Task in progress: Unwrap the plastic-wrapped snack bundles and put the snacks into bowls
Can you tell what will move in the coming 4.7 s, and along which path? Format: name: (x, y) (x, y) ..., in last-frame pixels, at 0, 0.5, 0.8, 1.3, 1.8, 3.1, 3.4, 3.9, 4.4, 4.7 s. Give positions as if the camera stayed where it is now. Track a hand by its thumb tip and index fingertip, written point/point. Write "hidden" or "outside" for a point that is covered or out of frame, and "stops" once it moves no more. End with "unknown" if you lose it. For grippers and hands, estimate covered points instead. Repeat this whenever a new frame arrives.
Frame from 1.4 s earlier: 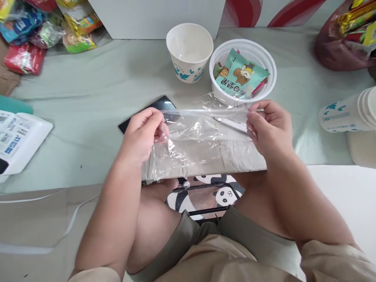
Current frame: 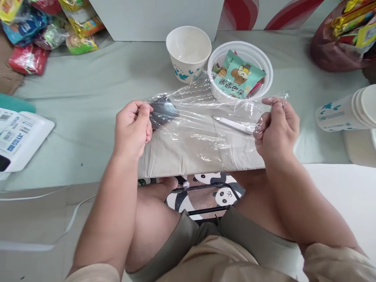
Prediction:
clear plastic wrap sheet: (206, 121) (205, 120) (231, 160) (177, 136) (191, 133) (187, 116) (179, 122) (204, 76) (197, 102) (193, 107)
left hand: (150, 98)/(150, 112) (91, 73)/(134, 105) (167, 103)/(182, 116) (138, 102)/(120, 91) (151, 103)/(142, 95) (135, 80)/(138, 108) (158, 90)/(147, 104) (140, 93)/(139, 116) (143, 95)/(145, 99) (150, 110)/(154, 100)
right hand: (274, 96)/(263, 104) (262, 108)/(254, 113) (259, 137)/(237, 132) (245, 120)/(238, 122) (247, 100)/(240, 121) (284, 102)/(220, 110) (249, 116)/(205, 119) (249, 105)/(241, 113) (251, 113)/(256, 102) (245, 117)/(253, 102)

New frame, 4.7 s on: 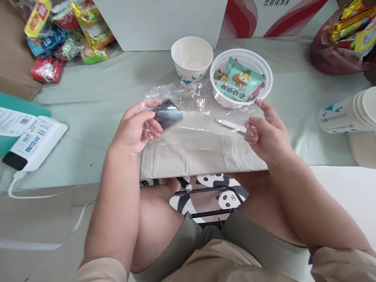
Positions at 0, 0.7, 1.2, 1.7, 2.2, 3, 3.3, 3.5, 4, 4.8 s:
clear plastic wrap sheet: (197, 110) (198, 113) (198, 109) (207, 119) (201, 151) (209, 133) (210, 129) (217, 122) (201, 133) (203, 122)
left hand: (156, 113)/(160, 103) (149, 109)/(139, 92) (143, 105)/(138, 102) (157, 89)/(149, 96) (197, 119)/(184, 126) (191, 100)/(186, 109) (169, 89)/(171, 102) (203, 111)/(204, 122) (198, 123)/(197, 112) (195, 129)/(198, 118)
right hand: (246, 119)/(254, 105) (257, 125)/(263, 105) (273, 119)/(271, 120) (257, 114)/(263, 106) (211, 146)/(209, 117) (224, 117)/(221, 133) (228, 115)/(225, 130) (234, 108)/(227, 124) (217, 125)/(215, 125) (217, 125)/(213, 115)

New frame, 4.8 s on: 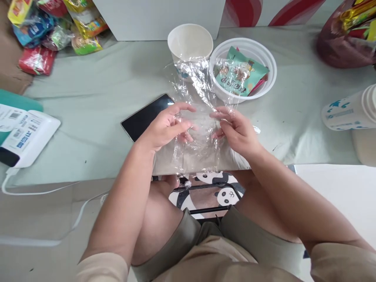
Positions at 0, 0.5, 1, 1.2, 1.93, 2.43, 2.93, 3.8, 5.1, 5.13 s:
clear plastic wrap sheet: (201, 118) (208, 142) (196, 144) (194, 146) (200, 109) (202, 124) (201, 132) (204, 140) (212, 128) (211, 129)
left hand: (192, 125)/(196, 113) (191, 125)/(193, 115) (190, 122)/(190, 119) (194, 125)/(196, 121) (168, 92)/(181, 98) (197, 126)/(197, 123) (183, 120)/(184, 123) unknown
right hand: (216, 121)/(212, 111) (216, 130)/(218, 133) (229, 119)/(226, 106) (206, 143)/(204, 115) (217, 122)/(224, 120) (208, 125)/(207, 126) (222, 122)/(220, 125) (212, 153)/(215, 150) (213, 117)/(218, 123) (214, 116)/(218, 123)

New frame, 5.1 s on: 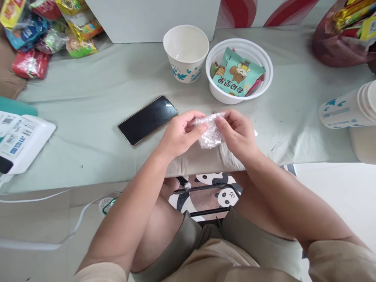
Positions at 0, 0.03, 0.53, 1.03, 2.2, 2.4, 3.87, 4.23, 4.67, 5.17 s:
clear plastic wrap sheet: (210, 130) (209, 131) (199, 91) (180, 44) hidden hidden hidden hidden hidden hidden
large paper bowl with blue leaf print: hidden hidden outside outside outside outside outside outside outside (28, 11)
wrapped yellow wafer pack with red logo: (13, 13) (13, 13) (13, 13) (13, 13) (13, 13) (13, 13) (13, 13) (19, 25) (25, 40) (32, 57)
left hand: (210, 128)/(208, 123) (209, 126)/(207, 124) (170, 98)/(170, 100) (156, 94)/(159, 100) (105, 87)/(114, 96) (76, 88)/(88, 97) (47, 98)/(54, 111) (39, 95)/(52, 108) (30, 99)/(45, 112) (18, 96)/(40, 111)
right hand: (211, 120)/(216, 125) (211, 119)/(216, 125) (206, 81)/(210, 81) (189, 40)/(183, 33) unknown

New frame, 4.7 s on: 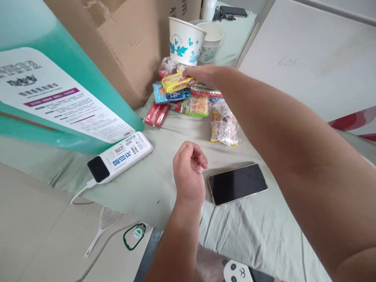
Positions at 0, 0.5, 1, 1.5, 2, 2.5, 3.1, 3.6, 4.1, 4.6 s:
bundle of yellow and white snack packets: (224, 127) (224, 127) (244, 143) (339, 240) (323, 227) (318, 224) (319, 207) (343, 239) (308, 211) (334, 261)
clear plastic wrap sheet: (224, 125) (224, 125) (245, 141) (337, 234) (320, 224) (316, 221) (318, 205) (339, 236) (306, 238) (331, 265)
white utility knife: (327, 228) (327, 228) (328, 227) (328, 225) (328, 224) outside (326, 246) (342, 251) stops
large paper bowl with blue leaf print: (190, 38) (186, 55) stops
wrapped yellow wafer pack with red logo: (184, 77) (183, 92) stops
left hand: (193, 142)/(199, 158) (192, 140)/(197, 156) (214, 141)/(221, 162) (335, 251)/(318, 193) (310, 231)/(312, 207) (298, 229)/(312, 216) (302, 205)/(285, 182) (335, 235)/(311, 201) (307, 206)/(282, 164) (334, 264)/(317, 206)

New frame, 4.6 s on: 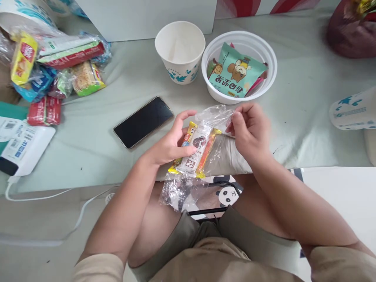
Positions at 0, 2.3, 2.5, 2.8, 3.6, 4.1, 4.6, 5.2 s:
bundle of yellow and white snack packets: (195, 149) (225, 133) (293, 68) outside (231, 77) (232, 80) (233, 52) (233, 52)
clear plastic wrap sheet: (197, 153) (121, 124) (156, 118) (147, 107) (145, 90) (144, 96) (120, 125) (123, 40)
left hand: (199, 151)/(196, 114) (12, 75)/(51, 91) (103, 93)/(107, 107) (100, 92)/(103, 108) (96, 93)/(95, 102) (94, 90)/(96, 105) (57, 100)/(83, 121) outside/(118, 98)
right hand: (230, 112)/(231, 119) (225, 133)/(209, 114) (249, 89)/(266, 40) (249, 35)/outside (235, 93)/(235, 83) (271, 57)/(266, 55) (151, 100)/(147, 68) (207, 73)/(219, 74)

